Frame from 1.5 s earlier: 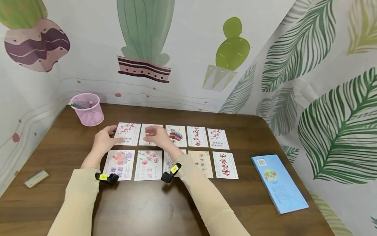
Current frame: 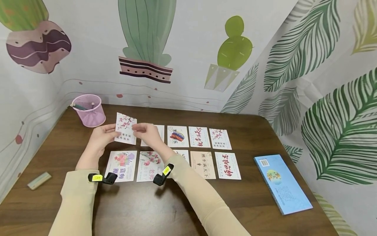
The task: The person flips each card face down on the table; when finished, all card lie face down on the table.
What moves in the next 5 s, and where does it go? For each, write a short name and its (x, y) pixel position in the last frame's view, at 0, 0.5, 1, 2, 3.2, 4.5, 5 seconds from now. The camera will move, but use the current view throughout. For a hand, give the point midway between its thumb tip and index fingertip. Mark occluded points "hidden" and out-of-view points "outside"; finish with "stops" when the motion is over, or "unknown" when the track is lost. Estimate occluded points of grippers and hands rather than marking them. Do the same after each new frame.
white card with pink blossom branch: (126, 128) (129, 121) (133, 122) (129, 131) (128, 134) stops
left hand: (119, 129) (126, 124) (134, 127) (120, 133) (118, 136) (144, 131) (149, 133)
right hand: (132, 130) (126, 121) (133, 122) (138, 130) (141, 132) (165, 132) (162, 135)

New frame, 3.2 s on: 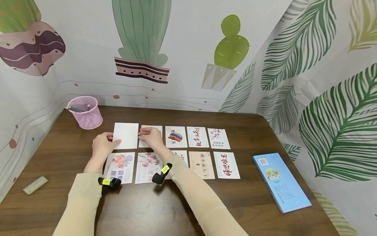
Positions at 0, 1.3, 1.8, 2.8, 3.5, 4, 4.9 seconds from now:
cream card with red calligraphy: (151, 136) (151, 136) (151, 136) (151, 134) (152, 133) (153, 126) (156, 126)
left hand: (116, 137) (141, 132) (147, 134) (142, 128) (146, 131) (148, 126) (154, 128)
right hand: (139, 133) (163, 133) (160, 136) (161, 137) (161, 135) (152, 125) (163, 124)

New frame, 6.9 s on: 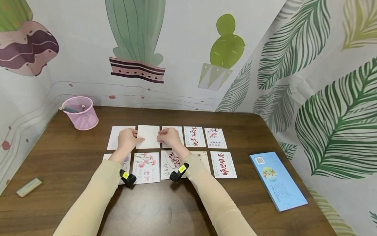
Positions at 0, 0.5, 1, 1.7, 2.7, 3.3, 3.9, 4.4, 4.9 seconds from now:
left hand: (140, 136) (151, 133) (171, 139) (170, 141) (169, 142) (169, 142) (169, 142) (168, 139) (173, 133)
right hand: (158, 136) (166, 128) (183, 127) (178, 129) (178, 129) (181, 128) (179, 131) stops

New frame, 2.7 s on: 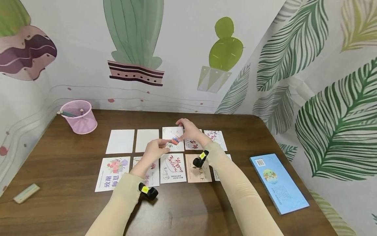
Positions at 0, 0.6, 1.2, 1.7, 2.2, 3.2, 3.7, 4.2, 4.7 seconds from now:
white card with red and blue cake picture: (173, 139) (174, 138) (172, 136) (174, 134) (173, 133) (171, 131) (174, 134) (173, 137) (172, 138)
left hand: (168, 145) (169, 145) (168, 145) (168, 142) (173, 135) (172, 134) (168, 134) (165, 136) (162, 137)
right hand: (177, 132) (180, 131) (179, 134) (180, 135) (177, 135) (170, 139) (178, 135) (183, 133) (182, 135)

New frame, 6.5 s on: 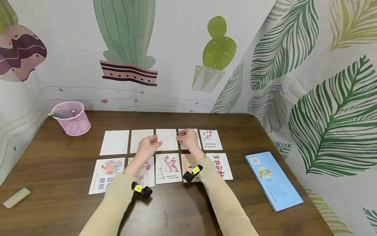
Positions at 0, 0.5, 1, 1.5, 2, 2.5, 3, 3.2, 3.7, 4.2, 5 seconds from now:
white card with dark red calligraphy: (189, 139) (189, 139) (189, 139) (190, 139) (190, 137) (190, 136) (190, 135) (192, 134) (191, 130) stops
left hand: (159, 138) (167, 138) (182, 139) (185, 141) (184, 142) (184, 142) (184, 139) (185, 137) (194, 132) (194, 130) (188, 130)
right hand: (178, 136) (193, 133) (200, 136) (199, 137) (200, 132) (193, 138) (193, 137) (195, 136) (193, 133) (190, 134) (193, 133)

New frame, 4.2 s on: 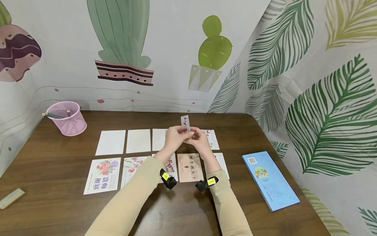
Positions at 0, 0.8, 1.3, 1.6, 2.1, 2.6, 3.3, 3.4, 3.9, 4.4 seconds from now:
white card with dark red calligraphy: (186, 128) (187, 129) (188, 132) (187, 134) (187, 137) stops
left hand: (190, 129) (184, 130) (180, 132) (179, 135) (178, 137) (178, 138) (180, 139) unknown
right hand: (186, 134) (189, 133) (198, 133) (196, 136) (196, 138) (196, 139) (197, 138) (198, 139) (199, 138) (211, 137)

